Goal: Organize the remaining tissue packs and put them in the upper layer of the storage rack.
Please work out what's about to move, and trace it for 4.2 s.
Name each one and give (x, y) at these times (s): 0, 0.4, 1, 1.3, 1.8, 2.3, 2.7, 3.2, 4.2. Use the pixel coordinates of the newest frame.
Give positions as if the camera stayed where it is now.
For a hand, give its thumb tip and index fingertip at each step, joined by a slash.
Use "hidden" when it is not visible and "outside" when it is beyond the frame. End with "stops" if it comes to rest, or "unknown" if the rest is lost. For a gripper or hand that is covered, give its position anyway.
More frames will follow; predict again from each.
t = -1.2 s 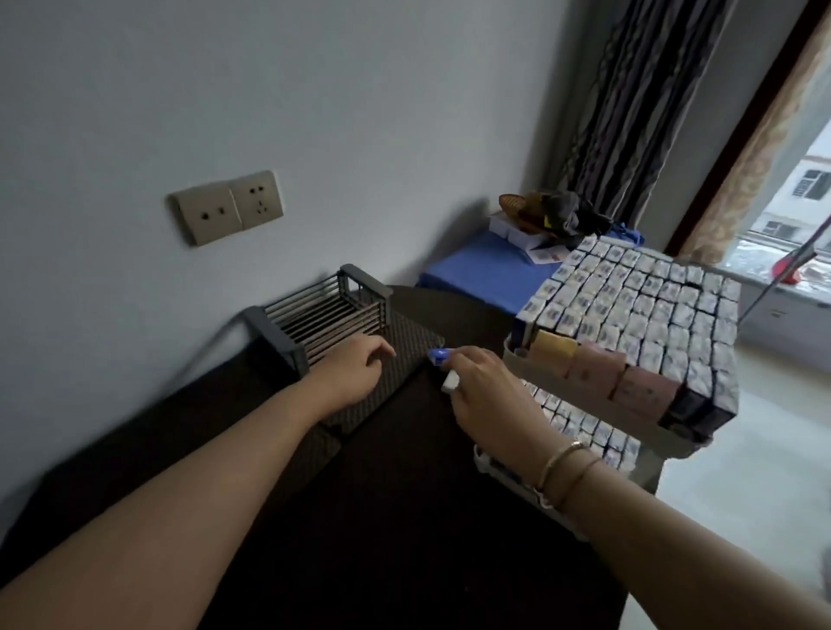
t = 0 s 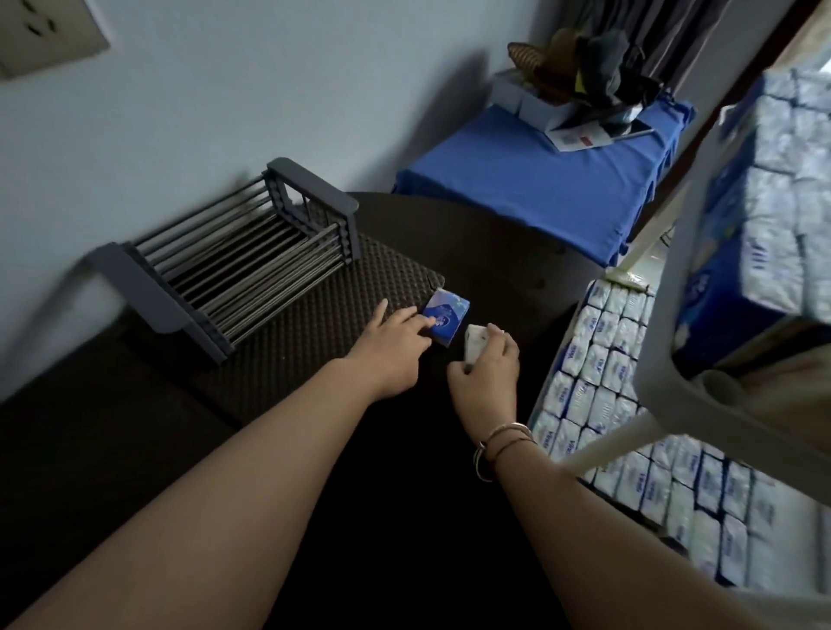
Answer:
blue tissue pack: (445, 316) (407, 464) (492, 550) (620, 611) (603, 601) (600, 600) (591, 598) (598, 606) hidden
white tissue pack: (475, 344) (450, 469) (701, 629) (704, 590) (681, 564) (665, 552) (663, 553) (677, 566) hidden
left hand: (415, 350)/(432, 337) (401, 460)/(400, 436) (508, 577)/(473, 484) outside/(646, 517) outside/(625, 518) outside/(624, 518) (573, 628)/(622, 518) outside/(633, 520) unknown
right hand: (460, 364)/(492, 325) (433, 487)/(443, 440) (688, 625)/(704, 614) (740, 627)/(719, 601) (717, 590)/(707, 530) (701, 625)/(699, 572) (690, 601)/(697, 579) (693, 597)/(697, 585) unknown

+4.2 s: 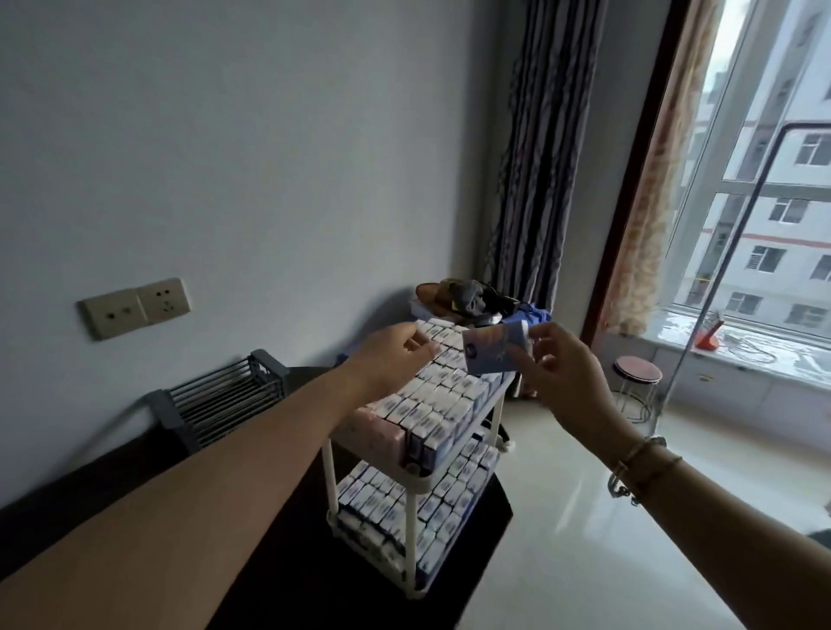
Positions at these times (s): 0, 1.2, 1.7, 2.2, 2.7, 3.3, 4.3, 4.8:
white two-tier storage rack filled with tissue packs: (418, 448) (418, 448) (418, 448) (414, 417) (432, 419) (442, 418) (435, 297) (424, 296)
left hand: (440, 343)/(432, 351) (476, 339)/(465, 332) (482, 355)/(449, 344) (447, 363)/(395, 353) (447, 365)/(403, 346) (483, 366)/(434, 376) (436, 232)/(405, 251) (435, 266)/(418, 263)
right hand: (505, 350)/(518, 344) (476, 320)/(496, 332) (473, 326)/(469, 318) (382, 343)/(372, 352) (426, 336)/(417, 344) (442, 349)/(408, 345) (442, 251)/(430, 255) (432, 259)/(425, 260)

